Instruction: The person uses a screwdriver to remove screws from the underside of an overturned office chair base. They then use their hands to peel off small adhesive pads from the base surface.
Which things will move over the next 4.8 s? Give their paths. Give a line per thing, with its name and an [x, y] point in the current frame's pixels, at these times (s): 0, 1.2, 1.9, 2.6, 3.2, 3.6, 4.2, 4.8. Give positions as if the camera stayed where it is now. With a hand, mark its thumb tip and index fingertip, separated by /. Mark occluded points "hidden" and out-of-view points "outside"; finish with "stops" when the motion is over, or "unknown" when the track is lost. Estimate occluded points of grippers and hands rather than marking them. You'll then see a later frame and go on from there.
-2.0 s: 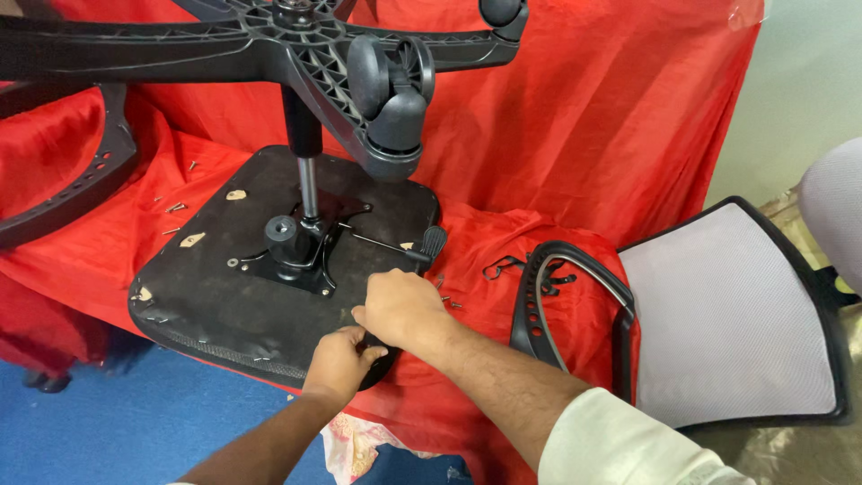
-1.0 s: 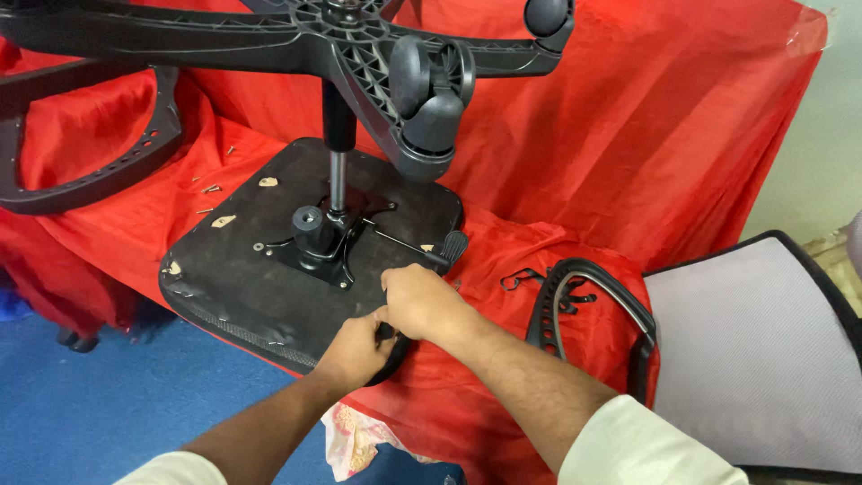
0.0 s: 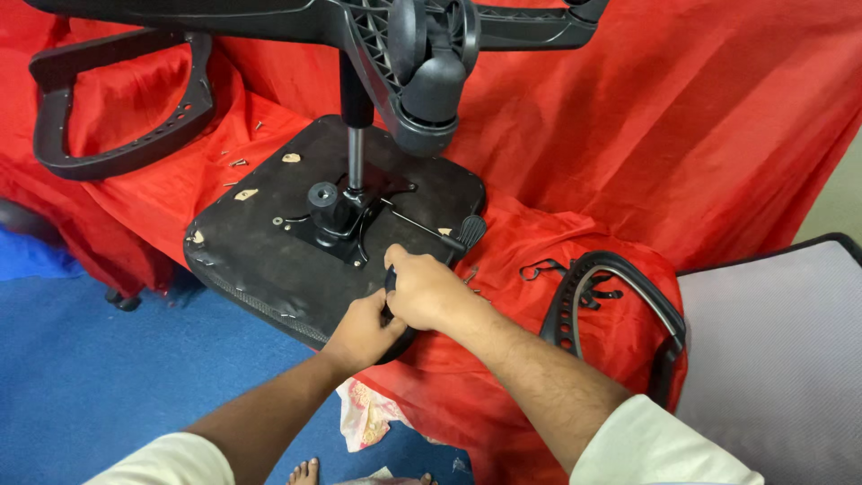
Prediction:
black-handled screwdriver: [389, 287] [503, 267] [519, 277] [516, 292] [505, 292] [487, 289] [488, 292] [456, 277]
small metal screw: hidden [456, 261] [456, 261] [453, 267] [450, 272] [408, 280] [380, 290] [389, 277]
left hand: [403, 316]/[397, 309] [349, 343]/[365, 320] [430, 305]/[440, 292] [434, 280]/[442, 270] [440, 281]/[439, 273] [406, 290]/[407, 285] [381, 297]/[378, 293] [389, 286]/[392, 277]
right hand: [388, 293]/[392, 266] [534, 251]/[535, 258] [560, 255]/[543, 259] [560, 267]/[550, 272] [550, 267]/[540, 274] [531, 260]/[522, 266] [519, 261]/[519, 270] [475, 261]/[485, 254]

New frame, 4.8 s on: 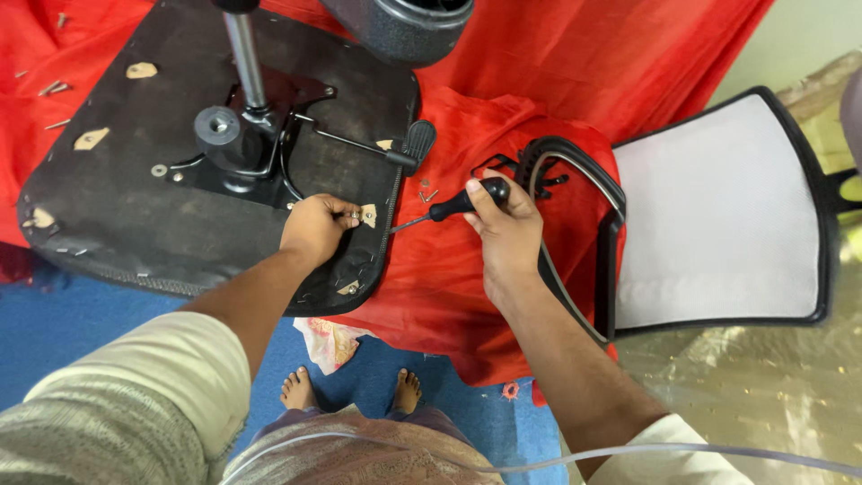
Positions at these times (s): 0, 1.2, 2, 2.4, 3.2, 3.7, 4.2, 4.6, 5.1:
black-handled screwdriver: [451, 206] [411, 175] [392, 168] [389, 165] hidden hidden hidden hidden hidden
small metal screw: [360, 216] [368, 217] [370, 219] [367, 221] [374, 230] hidden hidden hidden hidden
left hand: [356, 223]/[357, 211] [372, 225]/[376, 215] [372, 226]/[380, 217] [373, 239]/[367, 221] [368, 235]/[370, 226] [376, 239]/[371, 234] [368, 239]/[360, 226] [357, 218]/[351, 211] [362, 239]/[356, 234]
right hand: [474, 184]/[480, 172] [420, 149]/[432, 143] [389, 159]/[403, 138] [392, 159]/[396, 140] [376, 163]/[401, 149] [380, 171]/[397, 153] [363, 175]/[378, 150] [359, 179]/[379, 155] [365, 168]/[383, 155]

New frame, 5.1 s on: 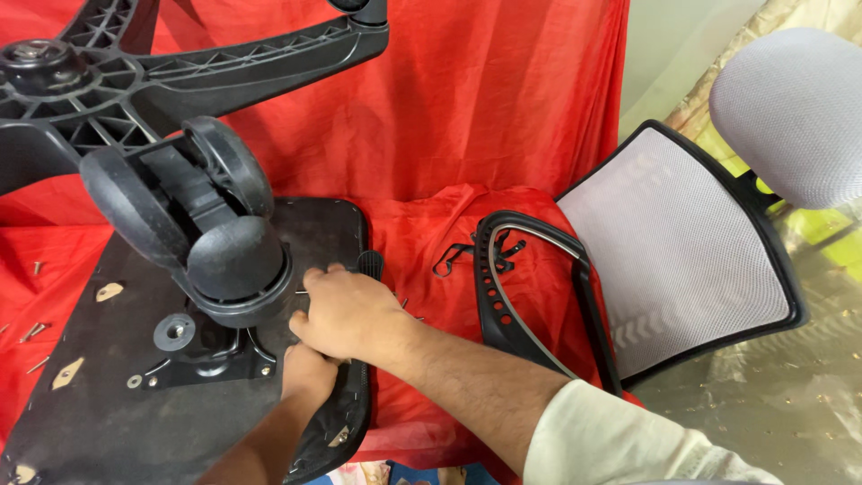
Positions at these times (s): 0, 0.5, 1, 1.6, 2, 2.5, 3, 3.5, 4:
small metal screw: hidden [344, 349] [349, 346] [354, 341] [346, 333] [348, 333] [354, 334] stops
left hand: [343, 353]/[337, 349] [339, 353]/[344, 347] [343, 351]/[346, 346] [344, 365]/[352, 338] [350, 375]/[330, 326] [359, 378]/[324, 327] [368, 377]/[343, 331] stops
right hand: [305, 316]/[323, 293] [313, 306]/[329, 285] [325, 299]/[338, 280] [331, 292]/[333, 266] [328, 290]/[336, 266] [329, 303]/[333, 275] [333, 300]/[339, 275] [334, 306]/[340, 278] [337, 297]/[345, 274]

